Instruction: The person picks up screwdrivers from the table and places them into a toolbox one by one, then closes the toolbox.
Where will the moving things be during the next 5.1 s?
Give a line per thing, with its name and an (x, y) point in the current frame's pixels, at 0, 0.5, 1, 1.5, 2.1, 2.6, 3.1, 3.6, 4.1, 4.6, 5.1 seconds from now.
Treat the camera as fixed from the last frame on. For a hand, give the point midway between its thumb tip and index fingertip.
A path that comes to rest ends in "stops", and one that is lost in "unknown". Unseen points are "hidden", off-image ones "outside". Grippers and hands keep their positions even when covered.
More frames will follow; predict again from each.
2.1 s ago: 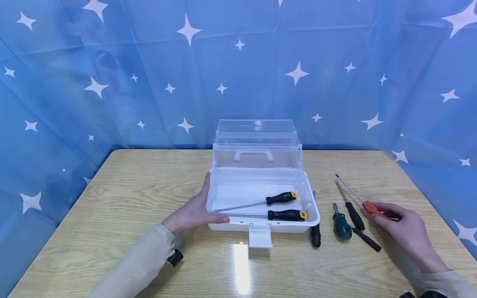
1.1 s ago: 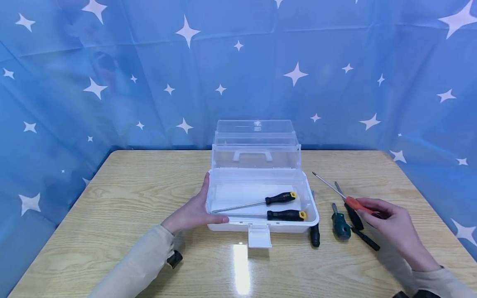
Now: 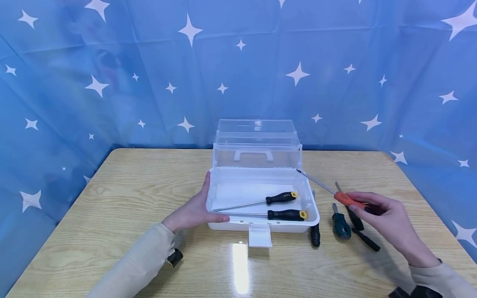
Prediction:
orange and black screwdriver: (338, 195) (326, 194) (312, 194) (302, 195) (293, 195) (283, 199) (275, 200) (271, 203) (269, 203) (264, 208) (264, 208)
right hand: (357, 200) (345, 198) (330, 197) (320, 196) (309, 197) (298, 200) (290, 202) (286, 203) (283, 203) (295, 198) (313, 196)

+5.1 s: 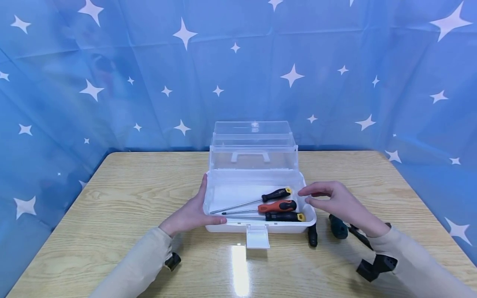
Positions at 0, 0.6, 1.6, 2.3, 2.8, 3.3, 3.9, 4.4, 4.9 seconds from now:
stubby green screwdriver: (337, 223) (337, 223) (337, 223) (337, 223) (337, 223) (335, 221) (331, 220) (333, 219) (336, 212)
right hand: (309, 196) (319, 194) (335, 200) (343, 212) (348, 218) (343, 220) (335, 222) (336, 221) (341, 214)

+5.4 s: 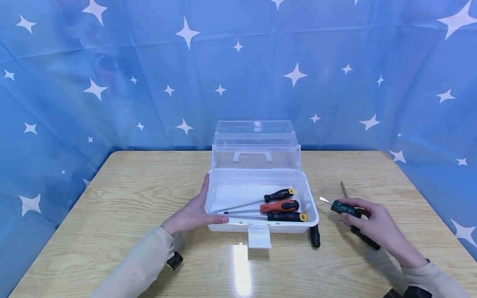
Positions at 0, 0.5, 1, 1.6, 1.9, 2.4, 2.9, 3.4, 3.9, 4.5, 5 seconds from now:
stubby green screwdriver: (341, 208) (343, 202) (344, 196) (344, 188) (344, 183) (340, 176) (331, 165) (324, 157) (317, 152) (308, 144) (302, 140)
right hand: (346, 207) (349, 202) (352, 194) (352, 187) (352, 183) (348, 175) (339, 164) (332, 157) (324, 151) (314, 144) (308, 139)

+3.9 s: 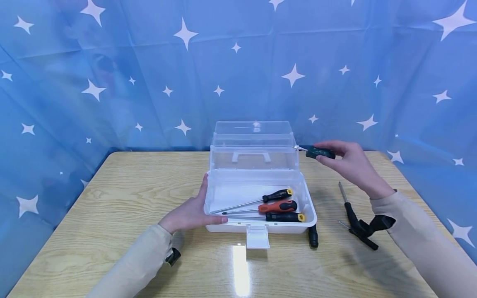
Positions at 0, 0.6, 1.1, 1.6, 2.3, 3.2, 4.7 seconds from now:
stubby green screwdriver: (315, 152) (306, 145) (300, 140) (293, 138) (280, 138) (272, 142) (273, 143)
right hand: (321, 151) (312, 144) (306, 139) (300, 138) (287, 137) (279, 141) (313, 147)

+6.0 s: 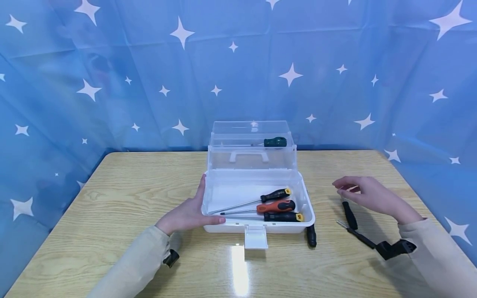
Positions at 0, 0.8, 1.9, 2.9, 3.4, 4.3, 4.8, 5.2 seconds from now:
slim black screwdriver with long shaft: (345, 204) (345, 204) (344, 203) (338, 202) (338, 199) (337, 194) (333, 189) (330, 185)
right hand: (342, 189) (352, 201) (352, 210) (351, 210) (352, 207) (353, 198) (349, 193) (346, 189)

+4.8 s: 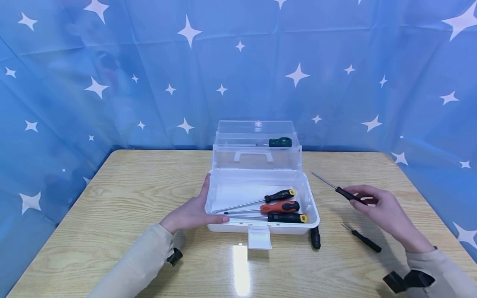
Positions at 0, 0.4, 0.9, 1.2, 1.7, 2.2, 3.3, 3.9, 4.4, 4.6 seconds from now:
slim black screwdriver with long shaft: (338, 190) (336, 186) (328, 183) (322, 180) (313, 176) (305, 173) (281, 172) (271, 175) stops
right hand: (355, 195) (352, 192) (345, 188) (339, 184) (330, 179) (322, 176) (299, 173) (287, 173) (287, 173) (294, 168)

